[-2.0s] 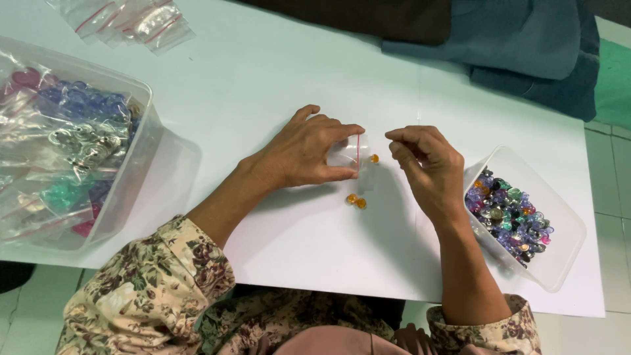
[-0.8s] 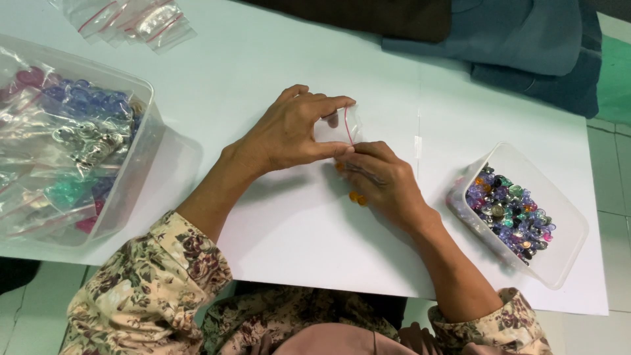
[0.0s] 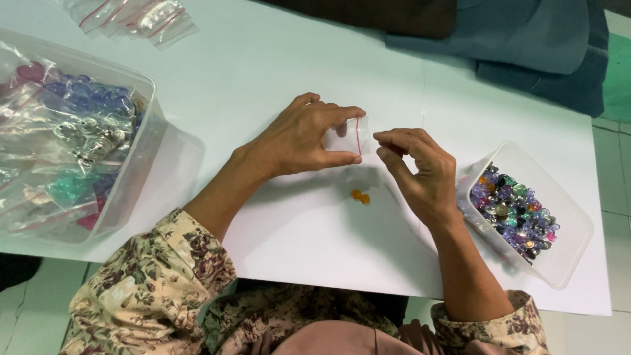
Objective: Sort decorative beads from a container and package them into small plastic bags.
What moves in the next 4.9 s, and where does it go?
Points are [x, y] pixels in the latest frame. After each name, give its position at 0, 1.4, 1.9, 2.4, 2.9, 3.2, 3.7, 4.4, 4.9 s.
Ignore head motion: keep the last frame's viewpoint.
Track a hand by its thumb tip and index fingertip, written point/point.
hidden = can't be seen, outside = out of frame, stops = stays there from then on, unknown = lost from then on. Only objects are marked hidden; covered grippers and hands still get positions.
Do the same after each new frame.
small clear zip bag with red seal: [345, 139] [358, 153] [362, 154] [366, 148] [379, 131] [382, 140] [384, 142] [377, 136] [382, 131]
orange bead: [365, 198] [386, 150] [368, 150] hidden hidden hidden hidden hidden hidden
left hand: [359, 162]/[363, 113] [369, 184]/[383, 130] [375, 185]/[388, 131] [379, 138]/[404, 127] [367, 152]/[376, 120] [372, 166]/[383, 137] [381, 147]/[377, 141] [374, 136]/[368, 121] [362, 163]/[354, 151]
right hand: [380, 150]/[377, 136] [384, 157]/[386, 139] [391, 157]/[397, 132] [363, 175]/[367, 167] [382, 143]/[380, 143] [387, 138]/[384, 138] [395, 139]/[394, 135] [369, 150]/[372, 150] [370, 156]/[370, 147]

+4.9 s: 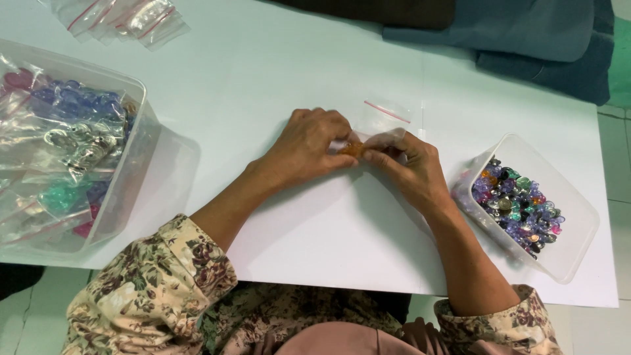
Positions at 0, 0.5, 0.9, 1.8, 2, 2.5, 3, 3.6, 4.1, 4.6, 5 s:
small clear zip bag with red seal: [376, 129] [379, 119] [376, 121] [378, 135] [379, 138] [375, 137] [371, 134] [373, 135] [373, 140] stops
left hand: [357, 163]/[348, 150] [359, 157]/[356, 150] [367, 148]/[357, 141] [368, 148]/[360, 143] [375, 150]/[360, 143] [368, 145]/[356, 141] [365, 145]/[356, 144] [365, 144]/[357, 146] [366, 152]/[358, 150] [368, 144]/[362, 138] [365, 141]/[359, 137]
right hand: [365, 155]/[364, 147] [363, 152]/[364, 138] [365, 151]/[366, 139] [388, 138]/[388, 130] [387, 138]/[388, 134] [368, 146]/[370, 137] [360, 154]/[361, 151] [365, 150]/[367, 145] [376, 142]/[377, 139] [370, 145]/[372, 141] [377, 144]/[379, 139]

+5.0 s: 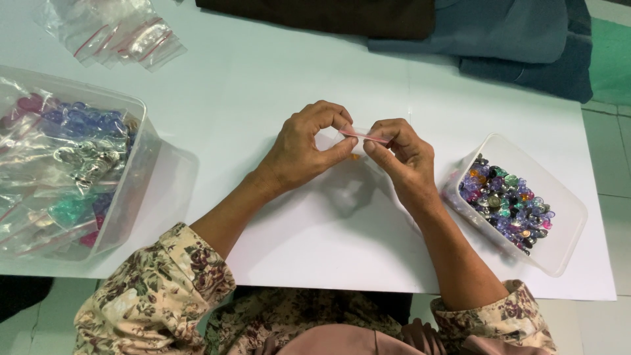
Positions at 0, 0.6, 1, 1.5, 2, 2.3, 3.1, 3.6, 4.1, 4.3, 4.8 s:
small clear zip bag with red seal: [361, 143] [359, 144] [362, 145] [358, 149] [348, 149] [345, 146] [349, 139] [351, 149] [366, 135] [365, 136] [451, 181]
left hand: [354, 142]/[348, 138] [357, 149]/[352, 142] [353, 141]/[350, 136] [358, 147]/[352, 146] [348, 125]/[345, 123] [341, 116]/[336, 115] [353, 151]/[341, 145] [360, 165]/[348, 145] [345, 147]/[341, 137] [345, 144]/[344, 132] [428, 189]/[430, 179]
right hand: [367, 144]/[368, 140] [374, 141]/[373, 138] [375, 141]/[375, 138] [366, 147]/[365, 144] [348, 164]/[349, 159] [342, 163]/[343, 163] [353, 149]/[357, 136] [356, 148]/[364, 147] [391, 125]/[398, 128] [387, 126]/[397, 128] [484, 183]/[490, 188]

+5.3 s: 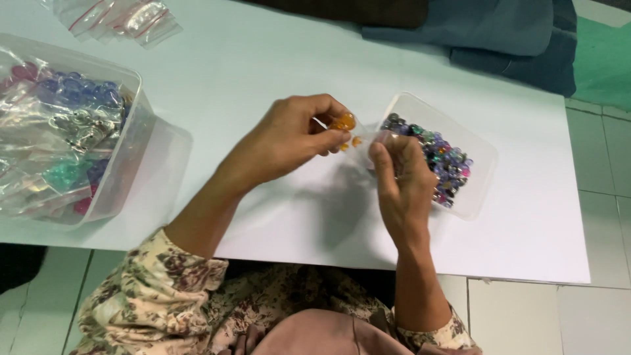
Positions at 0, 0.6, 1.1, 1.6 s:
small clear zip bag with red seal: [363, 136] [430, 99] [439, 116] [436, 132]
small clear tub of mixed beads: [434, 156] [409, 152] stops
left hand: [349, 137]/[350, 129] [417, 83]/[426, 81] [425, 129]/[431, 83] [407, 136]/[406, 135]
right hand: [377, 148]/[379, 155] [421, 132]/[416, 128] [432, 127]/[430, 123] [422, 131]/[425, 130]

